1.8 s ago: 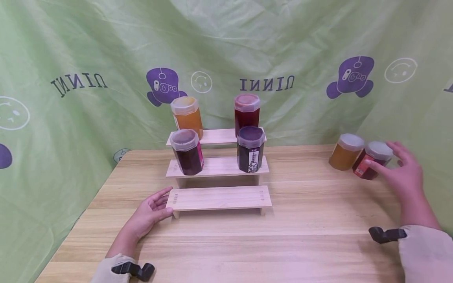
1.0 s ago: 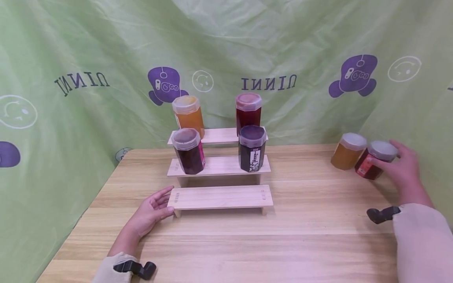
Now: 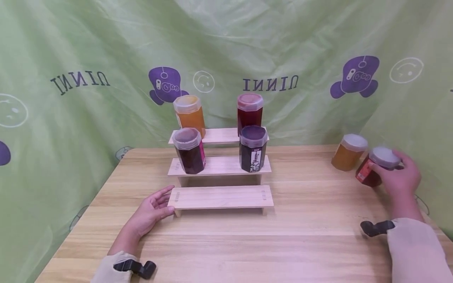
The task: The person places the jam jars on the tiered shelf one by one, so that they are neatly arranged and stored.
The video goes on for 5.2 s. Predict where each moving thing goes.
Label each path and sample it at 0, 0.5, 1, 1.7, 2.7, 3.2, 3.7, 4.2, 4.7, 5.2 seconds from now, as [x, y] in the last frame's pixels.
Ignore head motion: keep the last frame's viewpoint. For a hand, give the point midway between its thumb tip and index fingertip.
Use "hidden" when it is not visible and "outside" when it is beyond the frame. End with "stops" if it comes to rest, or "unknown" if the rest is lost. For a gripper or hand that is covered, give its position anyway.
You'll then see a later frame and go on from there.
red jam jar with white lid and red label: [377, 167] [373, 172] [365, 171] [352, 171] [335, 171] [326, 172] [316, 173] [304, 176] [290, 178] [272, 184]
right hand: [387, 156] [381, 161] [373, 160] [360, 161] [342, 162] [332, 165] [321, 166] [308, 169] [294, 170] [274, 178]

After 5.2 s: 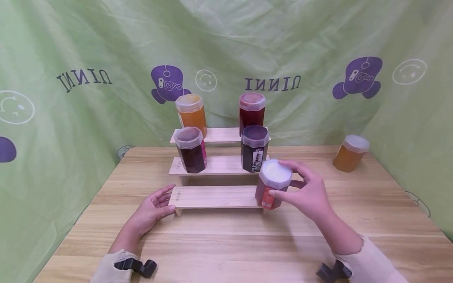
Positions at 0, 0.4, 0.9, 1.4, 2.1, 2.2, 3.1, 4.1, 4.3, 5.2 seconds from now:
red jam jar with white lid and red label: [273, 184] [254, 189] [238, 189] [224, 187] [206, 186] [205, 186] [197, 184] stops
right hand: [276, 178] [256, 183] [238, 184] [224, 183] [204, 181] [202, 180] [194, 178] [214, 183] [220, 184] [245, 185]

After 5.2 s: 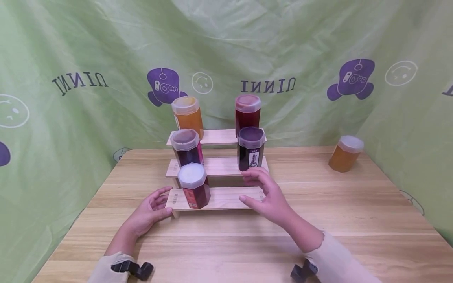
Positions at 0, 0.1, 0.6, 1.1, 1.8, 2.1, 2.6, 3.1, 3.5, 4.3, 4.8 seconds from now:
right hand: [242, 186] [245, 186] [264, 186] [280, 180] [306, 174] [317, 172] [330, 166] [346, 158] [354, 151] [358, 145] [354, 143]

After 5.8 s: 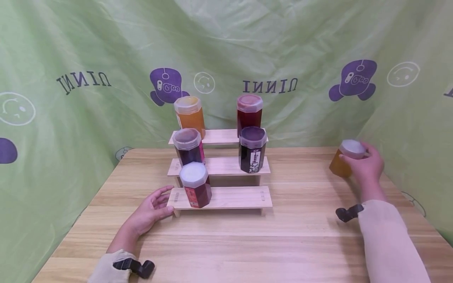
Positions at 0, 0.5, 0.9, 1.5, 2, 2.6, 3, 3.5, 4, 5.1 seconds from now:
amber jam jar with white lid: [348, 158] [345, 161] [343, 165] [337, 170] [332, 172] [324, 173] [318, 174] [311, 176] [304, 177] [279, 182]
right hand: [355, 147] [353, 150] [351, 153] [345, 160] [340, 162] [331, 164] [324, 166] [317, 168] [309, 169] [282, 175]

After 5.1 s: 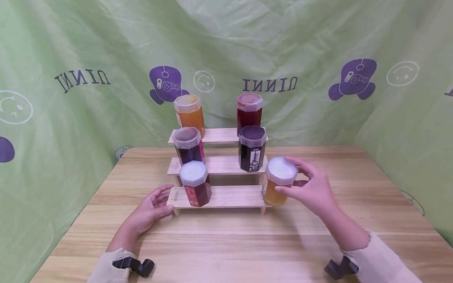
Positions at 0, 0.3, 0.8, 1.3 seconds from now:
amber jam jar with white lid: [279, 181] [272, 183] [263, 185] [257, 183]
right hand: [281, 174] [274, 177] [264, 178] [259, 176]

